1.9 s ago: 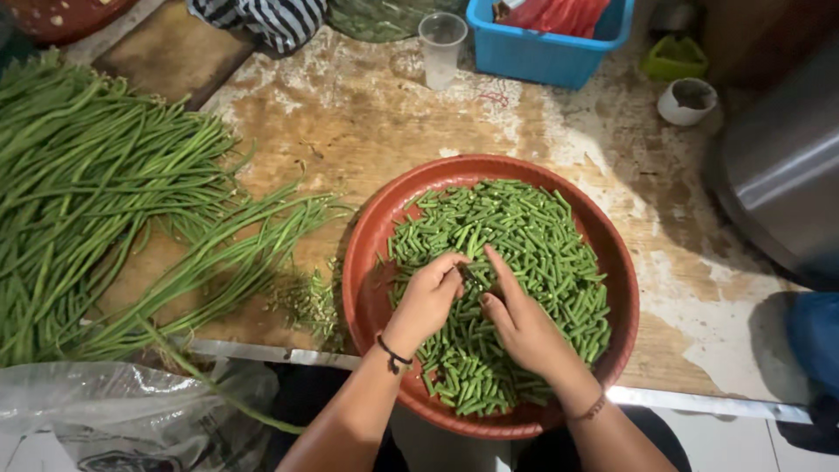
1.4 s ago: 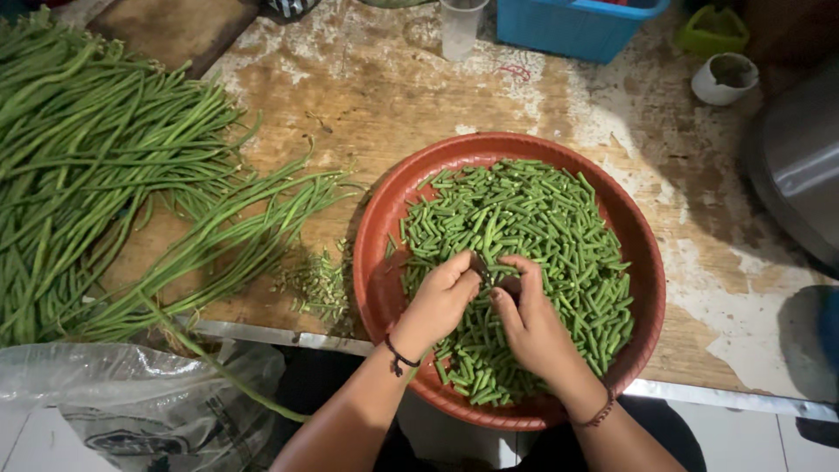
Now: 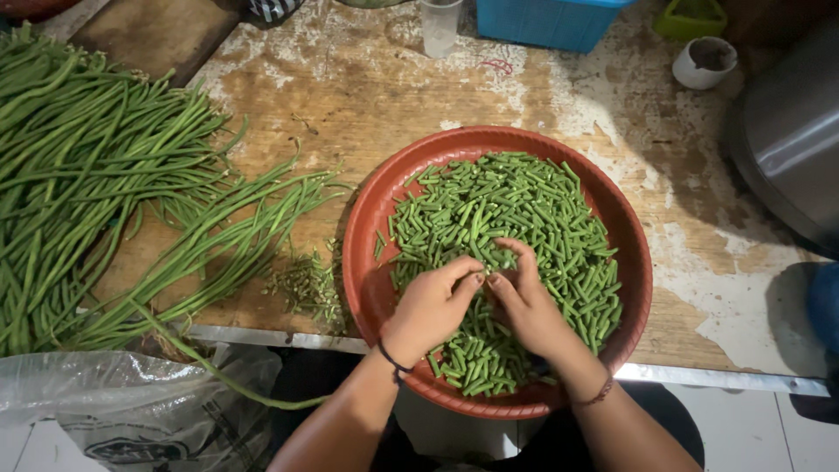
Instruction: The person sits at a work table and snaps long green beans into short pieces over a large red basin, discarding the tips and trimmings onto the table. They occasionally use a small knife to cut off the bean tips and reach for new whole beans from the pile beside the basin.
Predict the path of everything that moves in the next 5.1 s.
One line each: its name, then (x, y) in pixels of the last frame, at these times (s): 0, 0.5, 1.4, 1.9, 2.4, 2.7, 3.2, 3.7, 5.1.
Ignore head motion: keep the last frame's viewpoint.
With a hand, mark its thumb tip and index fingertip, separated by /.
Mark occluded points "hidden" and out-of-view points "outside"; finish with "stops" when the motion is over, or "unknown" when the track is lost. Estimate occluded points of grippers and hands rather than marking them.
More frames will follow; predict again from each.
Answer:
small blue-handled knife: (496, 288) (501, 283) (481, 282) (483, 285) (494, 285) (480, 282) stops
long green bean: (304, 404) (315, 364) (320, 347) (323, 339) (334, 331) (336, 329) (342, 321) (347, 321) (353, 318)
left hand: (475, 277)/(476, 272) (459, 269)/(460, 259) (464, 273)/(462, 266) (459, 269)/(460, 259) (472, 276)/(471, 266) (460, 272)/(459, 265) (461, 269)/(460, 259) stops
right hand: (492, 279)/(495, 242) (502, 284)/(500, 240) (488, 292)/(477, 256) (488, 291)/(492, 236) (491, 282)/(495, 237) (488, 291)/(478, 254) (486, 290)/(490, 238) (485, 295)/(473, 257) (485, 289)/(470, 256)

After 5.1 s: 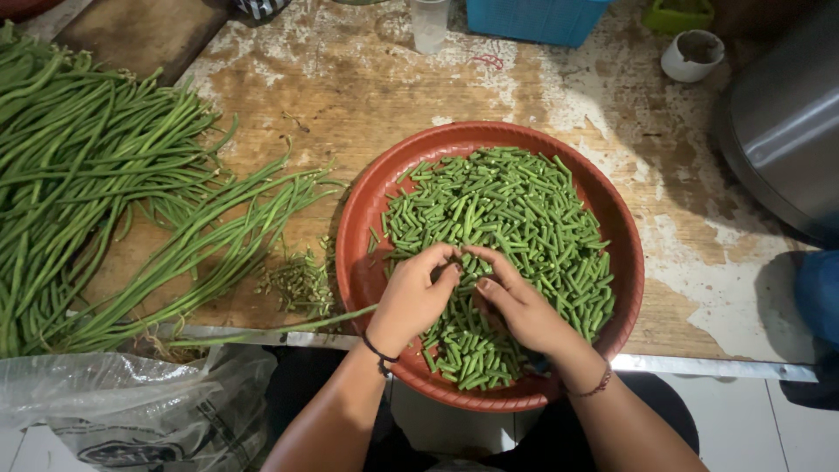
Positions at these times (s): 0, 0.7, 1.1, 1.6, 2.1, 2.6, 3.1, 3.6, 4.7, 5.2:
small blue-handled knife: (473, 279) (475, 275) (479, 279) (480, 279) (489, 281) (496, 276) (477, 276) (474, 280) (477, 282) (483, 275)
long green bean: (349, 316) (351, 318) (354, 324) (357, 321) (364, 319) (362, 315) (364, 316) (365, 320) (364, 329) (369, 328)
right hand: (480, 284)/(465, 251) (481, 282)/(486, 232) (487, 283)/(476, 249) (485, 282)/(489, 232) (488, 272)/(488, 238) (497, 276)/(489, 234) (483, 285)/(488, 233) (479, 287)/(467, 246) (482, 292)/(486, 235) (488, 277)/(492, 229)

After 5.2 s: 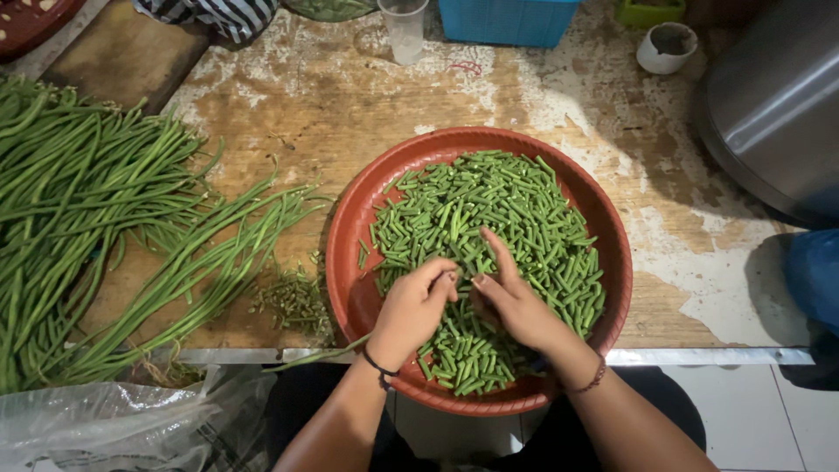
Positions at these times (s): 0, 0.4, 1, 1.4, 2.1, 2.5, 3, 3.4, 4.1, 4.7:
right hand: (479, 281)/(480, 233) (483, 280)/(474, 247) (472, 286)/(472, 245) (476, 287)/(464, 261) (474, 287)/(474, 242) (482, 279)/(483, 237) (481, 285)/(479, 239) (477, 282)/(476, 247) (481, 287)/(473, 244) (483, 281)/(484, 239)

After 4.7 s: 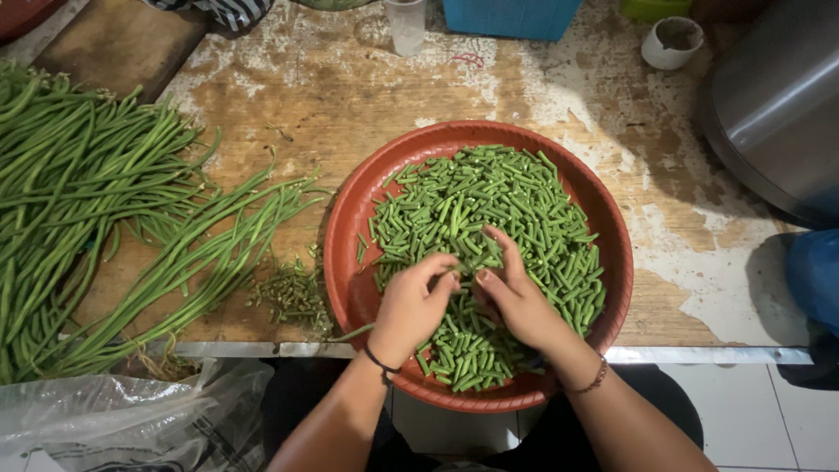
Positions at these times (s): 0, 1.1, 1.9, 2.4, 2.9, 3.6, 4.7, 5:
small blue-handled knife: (478, 278) (470, 282) (475, 280) (470, 279) (469, 284) (468, 281) (551, 272) (551, 272)
long green bean: (371, 326) (367, 313) (368, 311) (427, 282) (444, 271) (444, 270) hidden hidden
right hand: (483, 277)/(484, 234) (473, 286)/(474, 234) (478, 279)/(468, 251) (476, 282)/(475, 234) (471, 288)/(458, 258) (475, 288)/(478, 234) (551, 236)/(533, 210) (554, 234)/(528, 212)

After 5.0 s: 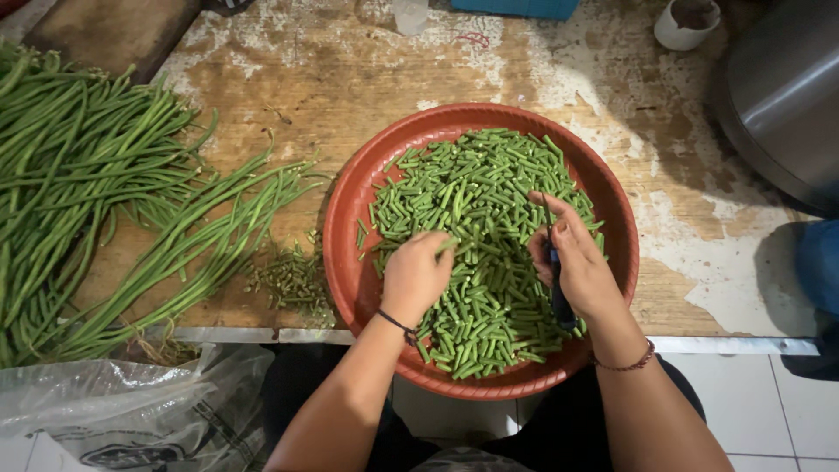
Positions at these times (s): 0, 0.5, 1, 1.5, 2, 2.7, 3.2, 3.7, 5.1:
small blue-handled knife: (554, 260) (490, 268) (473, 268) (486, 268) (490, 260) (472, 271) (472, 275) (473, 272) (542, 271)
short green bean piece: (447, 245) (461, 257) (454, 262) (451, 263) (459, 253) (451, 258) (449, 253) (450, 259) hidden
left hand: (453, 249)/(449, 237) (454, 263)/(467, 259) (459, 264)/(464, 267) (445, 262)/(458, 252) (450, 259)/(458, 261) (454, 265)/(461, 263) (455, 265)/(461, 251) (448, 260)/(456, 264) (244, 208)/(239, 203)
right hand: (558, 221)/(532, 199) (489, 265)/(475, 239) (479, 276)/(475, 234) (485, 265)/(473, 242) (492, 265)/(481, 236) (479, 278)/(480, 232) (479, 282)/(466, 253) (478, 277)/(482, 226) (528, 245)/(521, 208)

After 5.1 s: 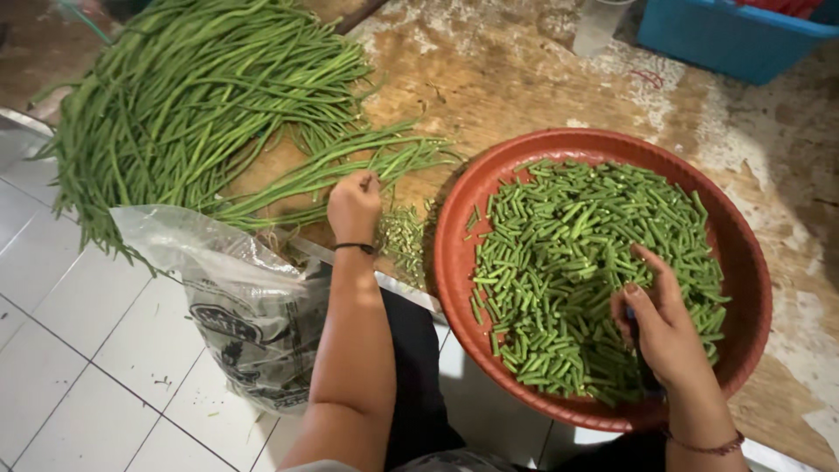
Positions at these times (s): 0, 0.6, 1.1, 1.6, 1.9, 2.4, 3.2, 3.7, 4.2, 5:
small blue-handled knife: (632, 321) (618, 316) (596, 308) (667, 320) (499, 367) (469, 277) (463, 277) (498, 299) (594, 288) (575, 289)
long green bean: hidden (308, 213) (405, 258) (473, 319) (404, 412) (423, 249) (417, 236) (449, 247) (432, 281) (437, 303)
left hand: (383, 157)/(379, 152) (375, 155)/(366, 147) (540, 281)/(555, 270) (375, 323)/(371, 311) (432, 313)/(459, 312) (436, 242)/(449, 232) (413, 241)/(415, 229) (441, 250)/(436, 215) (564, 246)/(573, 242) (556, 272)/(560, 270)
right hand: (628, 289)/(633, 252) (615, 285)/(610, 253) (580, 302)/(597, 252) (634, 299)/(625, 285) (476, 373)/(467, 346) (464, 281)/(456, 253) (418, 226)/(420, 206) (472, 258)/(455, 236) (594, 283)/(610, 229) (578, 300)/(598, 252)

